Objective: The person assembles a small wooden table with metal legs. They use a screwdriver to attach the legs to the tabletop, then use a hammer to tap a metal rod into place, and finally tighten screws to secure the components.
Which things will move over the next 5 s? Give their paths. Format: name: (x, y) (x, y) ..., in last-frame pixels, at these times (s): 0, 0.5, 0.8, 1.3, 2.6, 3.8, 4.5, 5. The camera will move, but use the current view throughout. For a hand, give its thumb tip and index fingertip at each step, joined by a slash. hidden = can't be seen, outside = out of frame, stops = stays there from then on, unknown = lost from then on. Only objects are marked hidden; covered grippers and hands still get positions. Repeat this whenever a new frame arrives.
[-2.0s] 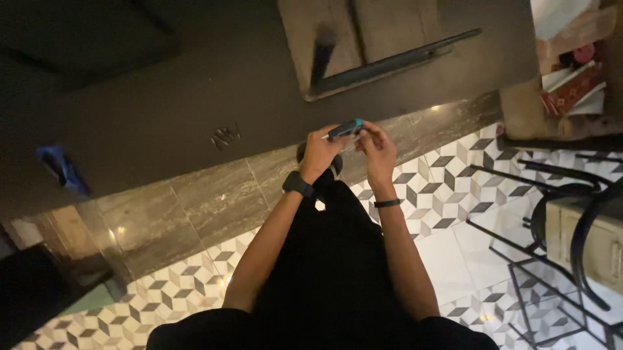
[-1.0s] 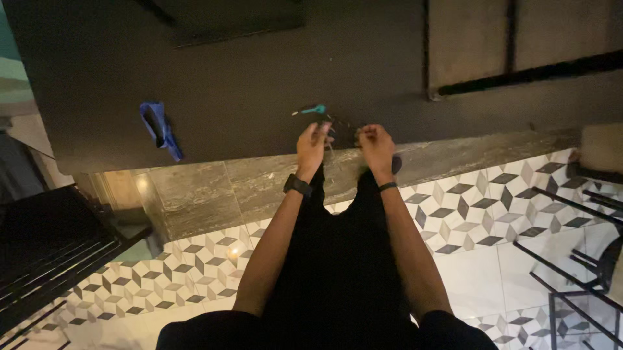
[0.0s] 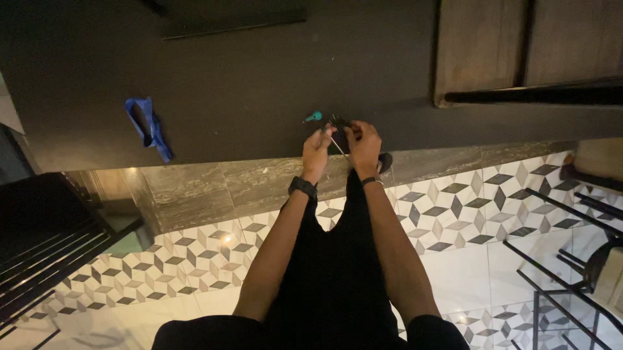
teal and black T-handle screwdriver: (317, 121) (352, 126) (497, 159) (594, 145) hidden hidden outside (584, 89)
left hand: (329, 132)/(332, 127) (360, 142)/(360, 139) (484, 159)/(486, 154) (513, 125)/(513, 108) (456, 115)/(456, 108) (504, 93)/(516, 93) (502, 90)/(515, 95) (513, 92)/(522, 98)
right hand: (349, 129)/(354, 123) (396, 144)/(395, 137) (530, 178)/(524, 172) (589, 140)/(589, 138) (558, 100)/(579, 91) (565, 99)/(581, 69) (622, 93)/outside (573, 91)/(579, 94)

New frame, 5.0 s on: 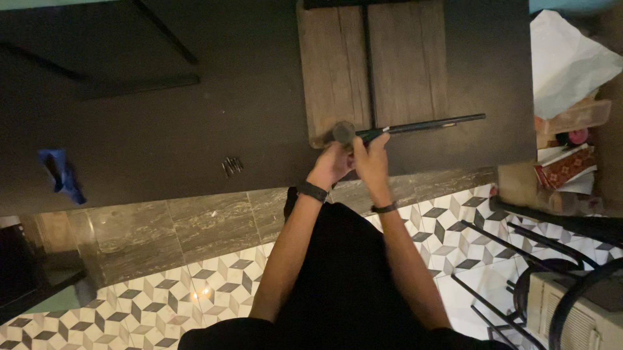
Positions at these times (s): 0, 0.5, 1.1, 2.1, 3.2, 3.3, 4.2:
teal and black T-handle screwdriver: (368, 135) (351, 149) (362, 141) (361, 139) (354, 142) stops
left hand: (346, 137)/(354, 141) (346, 135)/(349, 137) (345, 137)/(351, 140) (344, 136)/(344, 137) (349, 136)/(352, 139) (349, 138)/(353, 140) (340, 137)/(341, 142)
right hand: (357, 137)/(370, 139) (365, 146)/(348, 135) (371, 138)/(358, 133) (361, 147)/(362, 133) (361, 153)/(347, 147) (367, 150)/(361, 133) (363, 142)/(353, 133)

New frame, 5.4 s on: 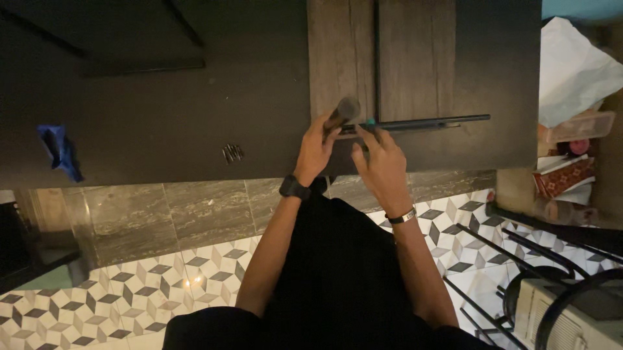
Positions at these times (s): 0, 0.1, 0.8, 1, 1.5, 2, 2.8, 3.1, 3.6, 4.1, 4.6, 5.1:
teal and black T-handle screwdriver: (369, 124) (367, 124) (365, 124) (369, 131) (348, 135) (344, 131) (352, 134) (355, 132) (359, 137) (363, 143) (362, 140) (373, 136)
right hand: (361, 147)/(357, 130) (358, 144)/(360, 130) (363, 138)/(366, 112) (368, 139)/(358, 131) (363, 141)/(353, 128) (349, 138)/(353, 116) (362, 143)/(355, 128) (355, 142)/(357, 127) (356, 147)/(364, 122) (362, 153)/(356, 140) (362, 156)/(368, 130) (362, 144)/(356, 137)

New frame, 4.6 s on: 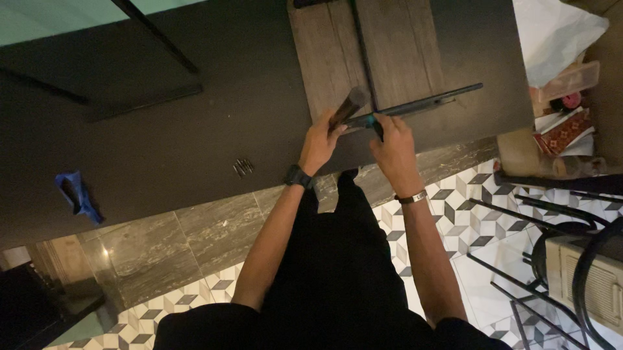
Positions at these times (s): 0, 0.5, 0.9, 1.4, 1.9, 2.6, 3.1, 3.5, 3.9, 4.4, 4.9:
teal and black T-handle screwdriver: (375, 124) (385, 119) (377, 124) (376, 122) (375, 111) (376, 125) (376, 122) (373, 117) (375, 124) (374, 126) (374, 115)
right hand: (377, 140)/(379, 114) (375, 129)/(368, 123) (372, 133)/(387, 106) (367, 134)/(369, 121) (374, 134)/(364, 123) (376, 138)/(366, 122) (378, 137)/(366, 125) (366, 133)/(367, 124) (380, 133)/(372, 123) (382, 130)/(372, 119) (373, 130)/(377, 101)

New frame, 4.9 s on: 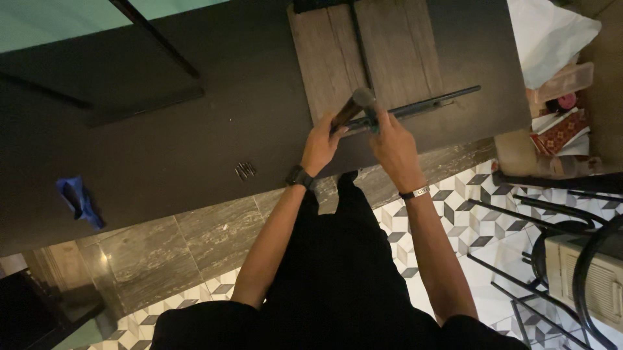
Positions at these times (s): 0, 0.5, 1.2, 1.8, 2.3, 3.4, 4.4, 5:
teal and black T-handle screwdriver: (373, 119) (360, 138) (377, 130) (372, 125) (376, 119) (370, 131) (391, 132) (391, 128)
left hand: (344, 128)/(336, 117) (345, 129)/(338, 119) (345, 129)/(337, 116) (345, 130)/(336, 117) (344, 128)/(337, 116) (347, 140)/(340, 135) (347, 125)/(346, 130) (341, 134)/(343, 138)
right hand: (372, 133)/(376, 105) (365, 139)/(365, 130) (377, 133)/(378, 121) (371, 132)/(374, 112) (371, 133)/(369, 123) (379, 144)/(375, 124) (392, 135)/(394, 125) (383, 131)/(391, 109)

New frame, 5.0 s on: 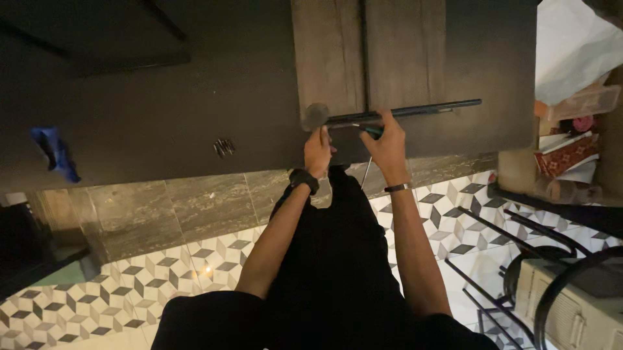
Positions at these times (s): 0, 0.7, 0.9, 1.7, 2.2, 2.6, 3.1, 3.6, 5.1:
teal and black T-handle screwdriver: (373, 131) (365, 131) (363, 136) (321, 164) (260, 169) (235, 163) (230, 158) (248, 162) (376, 191)
left hand: (325, 127)/(328, 130) (316, 136)/(318, 134) (316, 138)/(316, 134) (307, 158)/(307, 155) (251, 166)/(252, 162) (226, 164)/(229, 159) (219, 167)/(216, 154) (219, 166)/(215, 154) (376, 138)/(373, 126)
right hand: (364, 132)/(376, 111) (361, 132)/(367, 112) (359, 136)/(368, 112) (310, 158)/(315, 153) (251, 171)/(251, 162) (227, 162)/(231, 155) (222, 155)/(228, 149) (237, 157)/(245, 157) (381, 184)/(374, 182)

